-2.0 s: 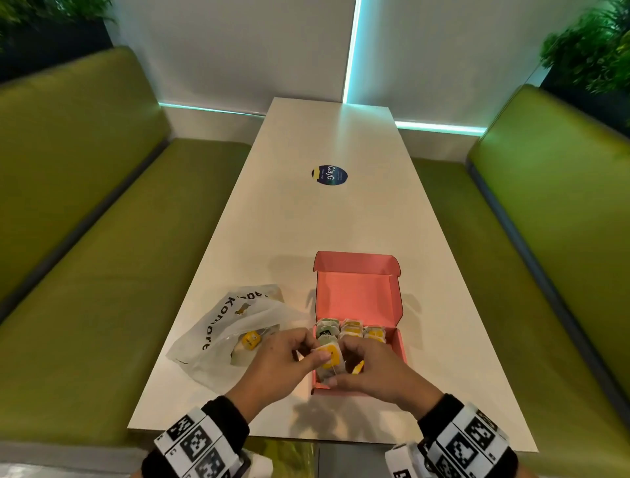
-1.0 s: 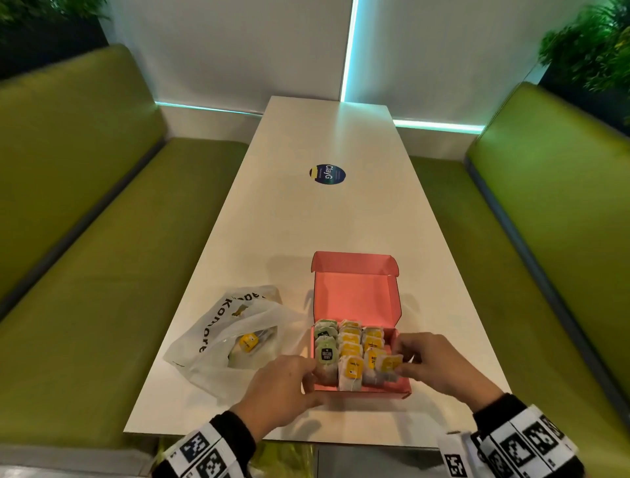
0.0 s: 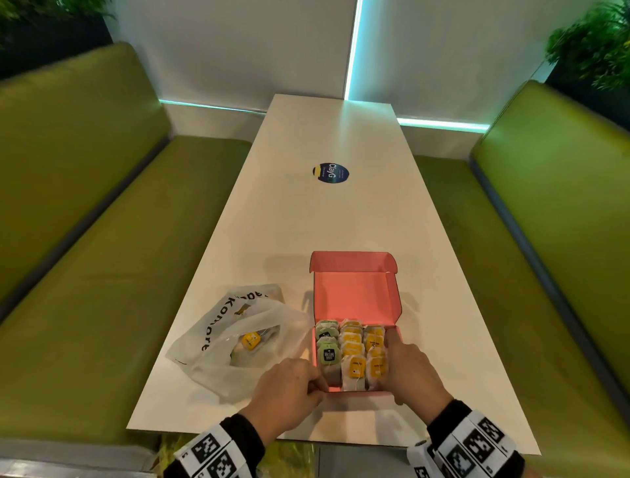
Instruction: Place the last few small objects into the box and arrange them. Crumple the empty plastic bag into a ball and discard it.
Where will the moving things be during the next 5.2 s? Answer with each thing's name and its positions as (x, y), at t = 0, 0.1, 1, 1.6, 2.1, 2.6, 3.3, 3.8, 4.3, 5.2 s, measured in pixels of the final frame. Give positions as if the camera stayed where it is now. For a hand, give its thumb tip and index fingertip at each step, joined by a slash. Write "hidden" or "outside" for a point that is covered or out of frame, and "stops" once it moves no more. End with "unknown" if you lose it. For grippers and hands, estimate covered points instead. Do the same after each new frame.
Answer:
white plastic bag: (236, 335) (236, 335) (236, 335) (236, 335) (236, 335) (236, 335) (236, 335) (236, 335) (236, 335) (234, 321)
yellow-tagged tea bag: hidden hidden (302, 365) (330, 349) (337, 355) (351, 347) (376, 369) stops
left hand: (326, 383)/(333, 379) (325, 382)/(332, 378) (304, 325)/(327, 325) (326, 344)/(330, 323) (333, 371)/(334, 343) (344, 379)/(341, 346) (332, 386)/(331, 380) (328, 385)/(330, 382) (331, 385)/(332, 383) (217, 354)/(216, 338)
right hand: (379, 365)/(381, 338) (383, 365)/(382, 336) (346, 354)/(348, 350) (339, 342)/(346, 349) (335, 356)/(341, 350) (357, 351)/(360, 351) (386, 363)/(376, 357) (382, 369)/(377, 341) (369, 364)/(377, 338) (252, 337)/(244, 323)

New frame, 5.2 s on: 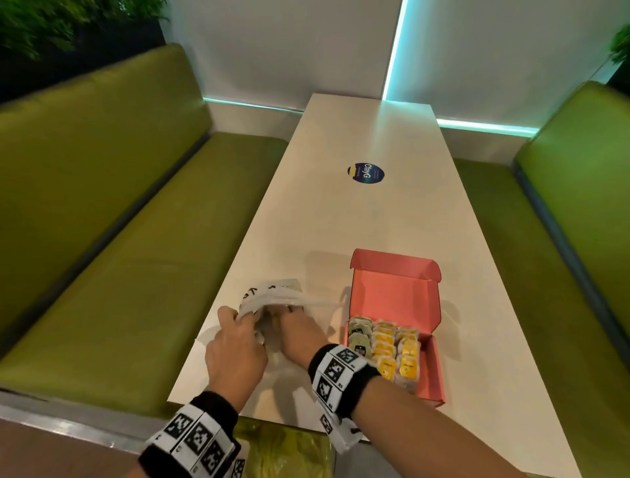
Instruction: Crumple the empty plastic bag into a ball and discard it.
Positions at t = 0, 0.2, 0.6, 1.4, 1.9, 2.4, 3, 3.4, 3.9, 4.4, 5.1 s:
white plastic bag: (271, 310) (271, 309) (277, 309) (270, 334) (272, 337) (267, 313) stops
bunch of tea bags: hidden hidden hidden (282, 322) (289, 324) (296, 321) (304, 311) (312, 316) (313, 317) (307, 312) (304, 305)
left hand: (252, 341)/(252, 325) (246, 359)/(248, 312) (255, 364)/(272, 306) (241, 358)/(249, 316) (263, 349)/(250, 312) (281, 368)/(267, 341) (287, 327)/(262, 243) (318, 302)/(331, 309) (311, 294)/(329, 299) (304, 295)/(322, 291) (299, 285)/(312, 280)
right hand: (285, 328)/(277, 313) (288, 327)/(285, 311) (262, 339)/(260, 326) (287, 333)/(275, 312) (293, 328)/(287, 309) (300, 327)/(295, 315) (298, 318)/(293, 304) (304, 318)/(331, 290) (326, 308)/(334, 290) (320, 315)/(326, 297) (343, 309)/(351, 299)

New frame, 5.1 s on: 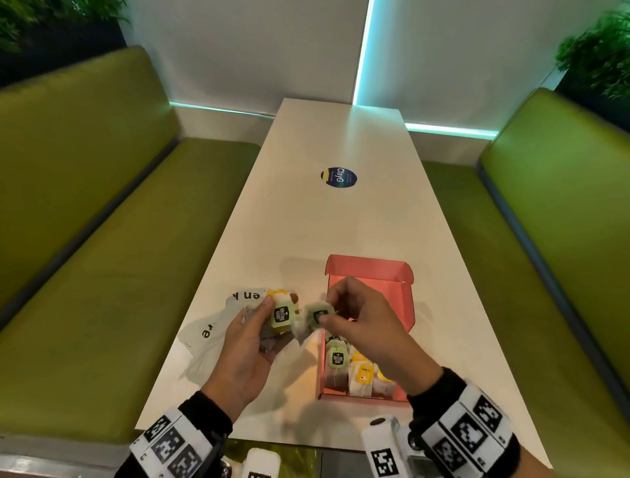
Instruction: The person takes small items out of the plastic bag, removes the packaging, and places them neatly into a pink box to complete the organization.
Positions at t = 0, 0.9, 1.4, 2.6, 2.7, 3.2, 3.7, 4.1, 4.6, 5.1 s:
bunch of tea bags: (278, 317) (298, 344) (300, 349) (304, 355) (302, 355) (301, 358) (308, 367) (303, 365) stops
green-tagged tea bag: (314, 317) (341, 321) (345, 328) (344, 330) (342, 331) (339, 345) (348, 334) (342, 342) (342, 350) (346, 346)
left hand: (272, 297)/(286, 290) (321, 333)/(306, 332) (317, 319)/(316, 338) (321, 336)/(318, 347) (318, 336)/(315, 346) (317, 338)/(321, 350) (334, 340)/(336, 343) (325, 342)/(325, 353) (325, 348)/(324, 358) (315, 345)/(317, 350)
right hand: (318, 319)/(324, 309) (345, 318)/(344, 319) (350, 323)/(347, 321) (331, 340)/(329, 332) (331, 343)/(327, 335) (329, 358)/(329, 350) (332, 344)/(331, 336) (348, 344)/(357, 340) (347, 352)/(353, 351) (337, 355)/(350, 353)

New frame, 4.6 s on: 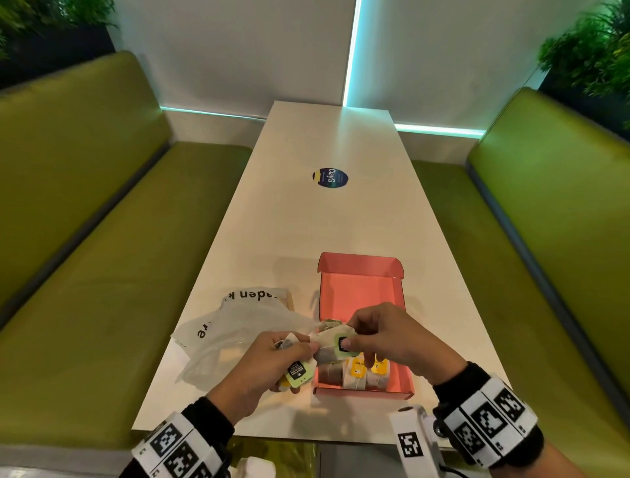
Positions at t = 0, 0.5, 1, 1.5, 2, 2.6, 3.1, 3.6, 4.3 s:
bunch of tea bags: (296, 364) (294, 362) (310, 402) (309, 387) (306, 362) (291, 368) (290, 355) hidden hidden
green-tagged tea bag: (335, 343) (339, 340) (332, 365) (333, 360) hidden hidden hidden hidden hidden
green-tagged tea bag: hidden hidden hidden hidden (317, 352) (329, 359) (337, 356) (335, 365) (331, 366)
left hand: (318, 341)/(317, 351) (309, 340)/(310, 345) (322, 390)/(319, 388) (327, 365)/(329, 368) (305, 322)/(319, 342) (320, 353)/(315, 356) (315, 353)/(306, 356) (320, 349)/(317, 342) (325, 345)/(321, 341)
right hand: (339, 345)/(345, 344) (330, 349)/(343, 347) (342, 364)/(347, 369) (325, 356)/(328, 336) (325, 363)/(330, 359) (331, 354)/(333, 351) (343, 358)/(340, 357) (338, 362)/(324, 353) (332, 376)/(322, 344)

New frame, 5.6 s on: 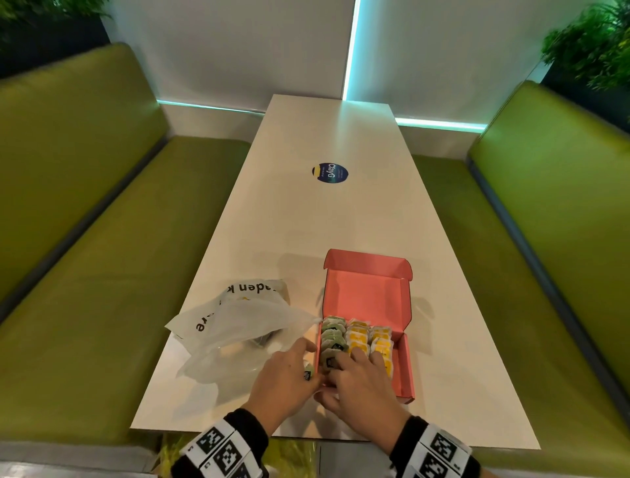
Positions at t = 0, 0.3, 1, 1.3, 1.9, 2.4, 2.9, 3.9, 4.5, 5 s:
bunch of tea bags: (308, 372) (299, 361) (312, 366) (312, 367) (297, 379) (280, 350) (294, 336) (276, 321) (272, 316) (269, 312)
green-tagged tea bag: hidden hidden (323, 348) (329, 345) (324, 339) (331, 333) (326, 344) (297, 334) (295, 329) (298, 314)
left hand: (326, 369)/(318, 342) (324, 350)/(314, 348) (300, 322)/(326, 343) (305, 328)/(325, 345) (311, 333)/(325, 349) (308, 344)/(297, 341) (317, 330)/(318, 334) (293, 311)/(296, 314) (288, 303)/(293, 309) (288, 299)/(289, 297)
right hand: (315, 399)/(334, 406) (320, 385)/(327, 386) (324, 345)/(330, 348) (330, 339)/(337, 341) (326, 326)/(331, 330) (341, 315)/(346, 318) (336, 324)/(344, 327) (347, 362)/(349, 354) (353, 371)/(355, 361) (353, 365)/(351, 360)

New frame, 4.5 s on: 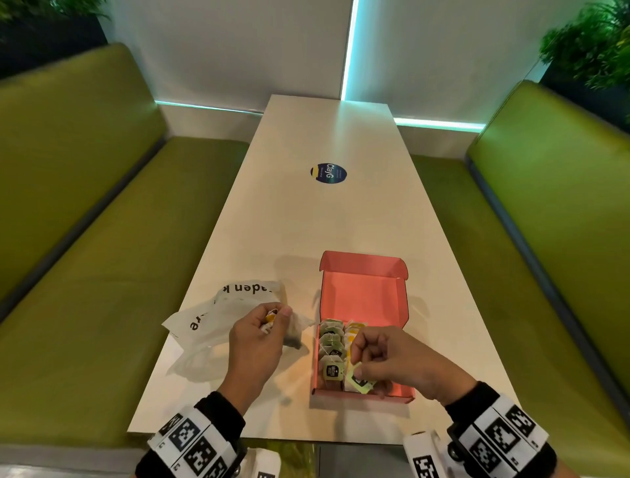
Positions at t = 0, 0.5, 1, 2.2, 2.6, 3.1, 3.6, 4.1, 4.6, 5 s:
bunch of tea bags: (270, 318) (266, 315) (279, 305) (263, 301) (261, 290) (309, 333) (309, 328) (305, 325) (302, 322) (311, 327)
green-tagged tea bag: (292, 331) (296, 317) (305, 308) (296, 308) (297, 296) (338, 350) (336, 346) (336, 340) (345, 329) (340, 334)
left hand: (286, 305)/(290, 311) (286, 301)/(287, 299) (300, 292)/(299, 289) (283, 288)/(284, 286) (279, 281)/(283, 278) (333, 333)/(337, 336) (325, 325)/(333, 330) (329, 325)/(333, 321) (332, 318)/(325, 318) (336, 320)/(339, 323)
right hand: (351, 374)/(353, 364) (351, 367)/(349, 362) (328, 389)/(329, 377) (342, 369)/(354, 345) (339, 373)/(340, 366) (356, 300)/(341, 302) (349, 337)/(338, 337) (352, 332)/(342, 317) (347, 328)/(352, 330) (339, 336)/(344, 335)

